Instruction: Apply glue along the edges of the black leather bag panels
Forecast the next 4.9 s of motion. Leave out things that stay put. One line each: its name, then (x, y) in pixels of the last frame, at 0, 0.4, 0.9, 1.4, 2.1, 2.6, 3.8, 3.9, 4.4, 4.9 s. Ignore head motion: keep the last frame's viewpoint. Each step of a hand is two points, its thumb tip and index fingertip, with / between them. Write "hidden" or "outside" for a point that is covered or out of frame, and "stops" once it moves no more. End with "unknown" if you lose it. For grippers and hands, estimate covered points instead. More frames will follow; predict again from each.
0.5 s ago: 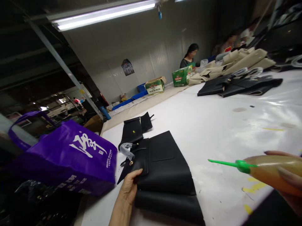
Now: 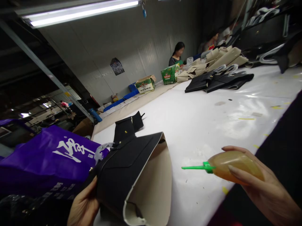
black leather handbag shell: (130, 176) (134, 175) (139, 174) (141, 174) (142, 173) (143, 170) (144, 169) (144, 169) (142, 179) (140, 185)
amber glue bottle with green nozzle: (232, 167) (225, 168) (216, 167) (203, 157) (203, 157) (202, 158) (198, 148) (198, 150) (206, 162) (210, 168)
right hand: (232, 166)/(227, 149) (220, 168)/(217, 151) (211, 168)/(213, 155) (200, 158)/(201, 148) (199, 156)/(199, 147) (198, 156)/(196, 148) (196, 150)/(196, 141) (196, 151)/(196, 142) (202, 161)/(201, 151) (208, 167)/(207, 157)

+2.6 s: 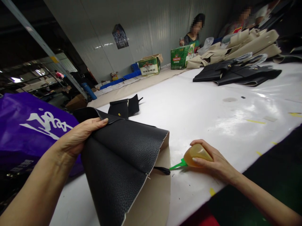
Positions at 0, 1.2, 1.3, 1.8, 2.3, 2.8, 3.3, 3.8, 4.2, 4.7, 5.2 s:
black leather handbag shell: (125, 162) (127, 160) (127, 160) (121, 173) (116, 181) (116, 183) (117, 184) (116, 185) (116, 188) (117, 191) (117, 194)
amber glue bottle with green nozzle: (197, 157) (194, 145) (194, 147) (199, 162) (203, 169) (201, 178) (203, 180) (205, 175) (204, 178) (203, 179) (205, 189)
left hand: (110, 124)/(112, 124) (114, 121)/(117, 120) (114, 120)/(117, 120) (109, 128)/(110, 127) (105, 136)/(108, 130) (104, 137)/(107, 131) (103, 137)/(107, 132) (102, 138)/(105, 132) (102, 138)/(106, 132) (101, 140)/(106, 133) (99, 142)/(105, 134)
right hand: (192, 154)/(192, 144) (191, 147)/(194, 137) (192, 148)/(194, 138) (196, 160)/(197, 149) (201, 168)/(202, 156) (199, 175)/(200, 162) (200, 176)/(201, 162) (203, 172)/(204, 160) (201, 176)/(202, 163) (200, 181)/(201, 166) (201, 187)/(202, 170)

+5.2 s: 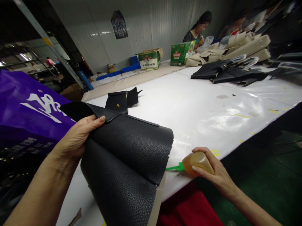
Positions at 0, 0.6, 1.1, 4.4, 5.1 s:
black leather handbag shell: (124, 163) (124, 163) (124, 164) (112, 173) (111, 176)
amber glue bottle with green nozzle: (196, 164) (197, 161) (196, 160) (181, 159) (182, 179)
left hand: (108, 119)/(112, 115) (108, 118)/(111, 114) (107, 118)/(111, 115) (82, 171)/(84, 162) (82, 176)/(84, 168)
right hand: (193, 163)/(195, 151) (195, 162)/(197, 150) (194, 163)/(196, 152) (178, 159)/(179, 148) (179, 179)/(179, 164)

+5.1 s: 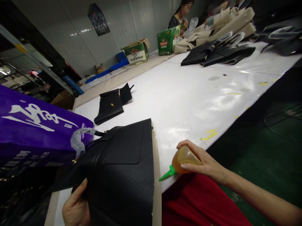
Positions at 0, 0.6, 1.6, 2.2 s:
amber glue bottle with green nozzle: (184, 161) (181, 149) (187, 166) (181, 144)
right hand: (181, 162)/(180, 148) (177, 153)/(179, 141) (183, 168)/(181, 153) (178, 146)/(180, 135)

